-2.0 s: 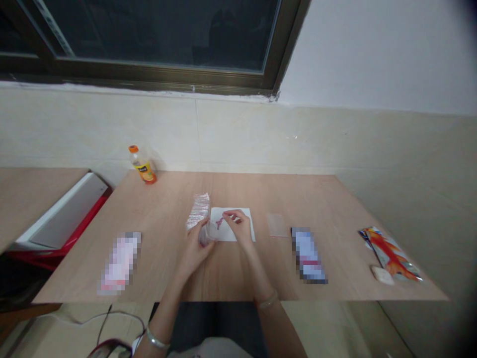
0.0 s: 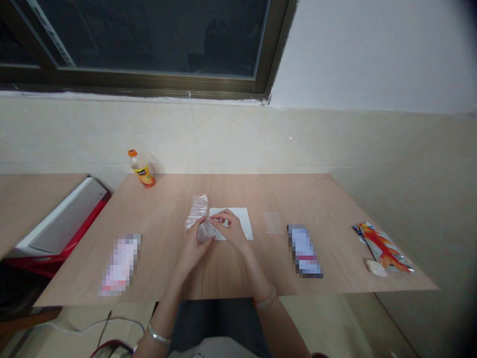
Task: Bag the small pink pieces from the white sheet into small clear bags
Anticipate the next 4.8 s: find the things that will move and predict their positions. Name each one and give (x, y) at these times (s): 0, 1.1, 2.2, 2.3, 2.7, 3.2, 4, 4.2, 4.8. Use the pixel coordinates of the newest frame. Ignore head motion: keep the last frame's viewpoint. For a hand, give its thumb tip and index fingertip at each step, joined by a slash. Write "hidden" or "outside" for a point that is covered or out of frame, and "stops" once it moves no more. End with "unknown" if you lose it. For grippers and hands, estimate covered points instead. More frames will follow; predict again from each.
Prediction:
small clear zip bag: (206, 231) (199, 235) (212, 240) (212, 241) (213, 235) (213, 230) (207, 233) (203, 239) (198, 243)
right hand: (213, 219)/(212, 219) (207, 228)/(205, 225) (219, 234)/(218, 234) (218, 236)/(217, 234) (221, 228)/(220, 228) (217, 219)/(216, 220) (207, 226)/(206, 228) (205, 231)/(203, 232) (202, 236)/(201, 237)

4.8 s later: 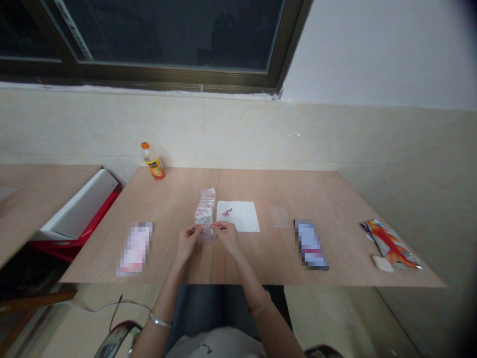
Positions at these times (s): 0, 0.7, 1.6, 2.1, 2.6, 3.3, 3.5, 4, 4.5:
small clear zip bag: (208, 232) (205, 226) (205, 216) stops
small clear zip bag: (280, 217) (280, 217) (280, 217) (276, 218) (271, 220) (240, 226) (233, 224) (227, 225) (224, 239)
left hand: (204, 227)/(206, 226) (199, 219)/(200, 218) (196, 208)/(195, 205) (208, 211)/(207, 205) (223, 228)/(225, 223) (242, 232)/(241, 228) (237, 230)/(235, 229) (229, 227)/(233, 230) (226, 238)/(227, 244)
right hand: (213, 225)/(211, 226) (213, 222)/(211, 214) (242, 213)/(241, 203) unknown

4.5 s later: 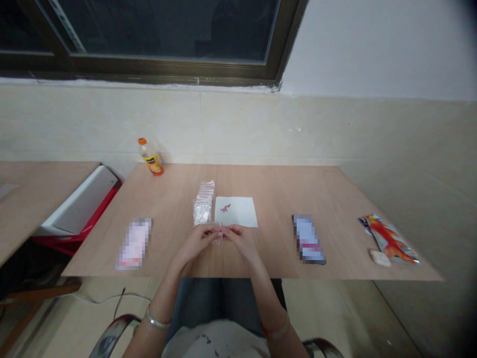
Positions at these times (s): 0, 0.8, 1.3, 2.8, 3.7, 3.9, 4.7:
small clear zip bag: (221, 234) (217, 222) (219, 218) (204, 215) (204, 224) (205, 226) (216, 217)
left hand: (222, 232)/(224, 239) (215, 221)/(216, 227) (214, 232)/(221, 207) (214, 219)/(203, 207) (213, 228)/(206, 214) (215, 231)/(207, 216) (221, 222)/(218, 207)
right hand: (223, 228)/(220, 231) (219, 223)/(214, 218) (216, 224)/(215, 213) (225, 210)/(224, 208) (231, 214)/(229, 213) (229, 214)/(228, 212) (223, 215)/(221, 211)

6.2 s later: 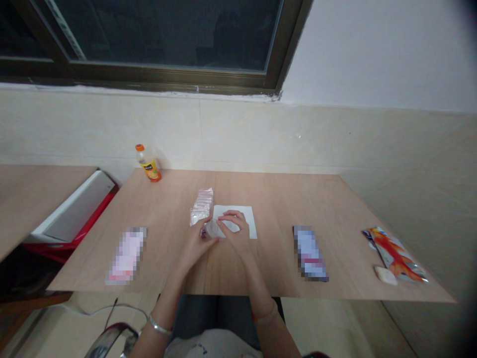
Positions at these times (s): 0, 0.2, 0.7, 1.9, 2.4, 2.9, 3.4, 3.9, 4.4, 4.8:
small clear zip bag: (212, 230) (210, 232) (208, 230) (210, 237) (209, 235) (209, 229) (208, 230) (213, 240) (209, 238) (208, 231)
left hand: (217, 236)/(212, 219) (217, 240)/(213, 222) (214, 240)/(210, 219) (217, 245)/(213, 226) (216, 246)/(212, 224) (215, 237)/(211, 218) (215, 238)/(211, 218) (220, 248)/(215, 229) (217, 247)/(210, 226) (213, 240)/(208, 219)
right hand: (220, 221)/(219, 219) (216, 225)/(214, 222) (219, 221)/(216, 220) (214, 227)/(215, 228) (229, 219)/(227, 217) (221, 221)/(218, 217) (223, 216)/(223, 219) (217, 230)/(219, 230) (230, 221)/(226, 218) (222, 219)/(222, 218)

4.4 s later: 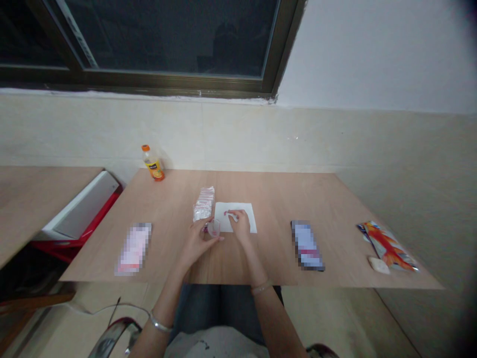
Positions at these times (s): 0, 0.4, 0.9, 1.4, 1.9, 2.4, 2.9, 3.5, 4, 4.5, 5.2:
small clear zip bag: (212, 229) (211, 223) (209, 223) (214, 227) (213, 225) (209, 219) (210, 220) (212, 230) (209, 224) (207, 219) (210, 224)
left hand: (220, 237)/(213, 218) (217, 231)/(212, 212) (216, 230)/(211, 212) (222, 236)/(216, 219) (221, 236)/(215, 217) (215, 225)/(211, 209) (217, 228)/(212, 211) (220, 240)/(213, 220) (217, 231)/(212, 214) (213, 226)/(208, 209) (218, 233)/(210, 214)
right hand: (231, 216)/(227, 213) (224, 215)/(224, 213) (228, 209)/(227, 210) (221, 216)/(220, 217) (228, 210)/(226, 210) (227, 211)/(226, 209) (224, 208)/(225, 210) (225, 213)/(223, 214) (228, 208)/(227, 205) stops

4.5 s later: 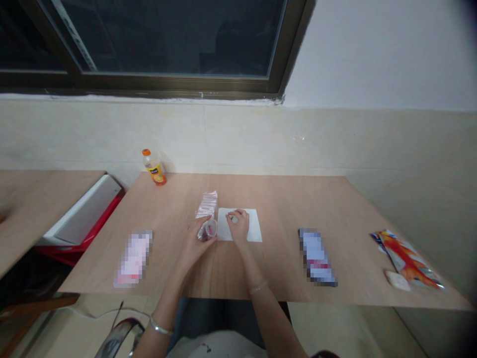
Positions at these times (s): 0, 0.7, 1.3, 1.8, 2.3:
left hand: (216, 237)/(210, 218) (221, 245)/(213, 224) (219, 242)/(211, 223) (222, 235)/(216, 218) (224, 236)/(212, 227)
right hand: (229, 215)/(228, 215) (232, 216)/(230, 212) (234, 220)/(230, 218) (224, 219)/(222, 218) (218, 247)/(221, 228)

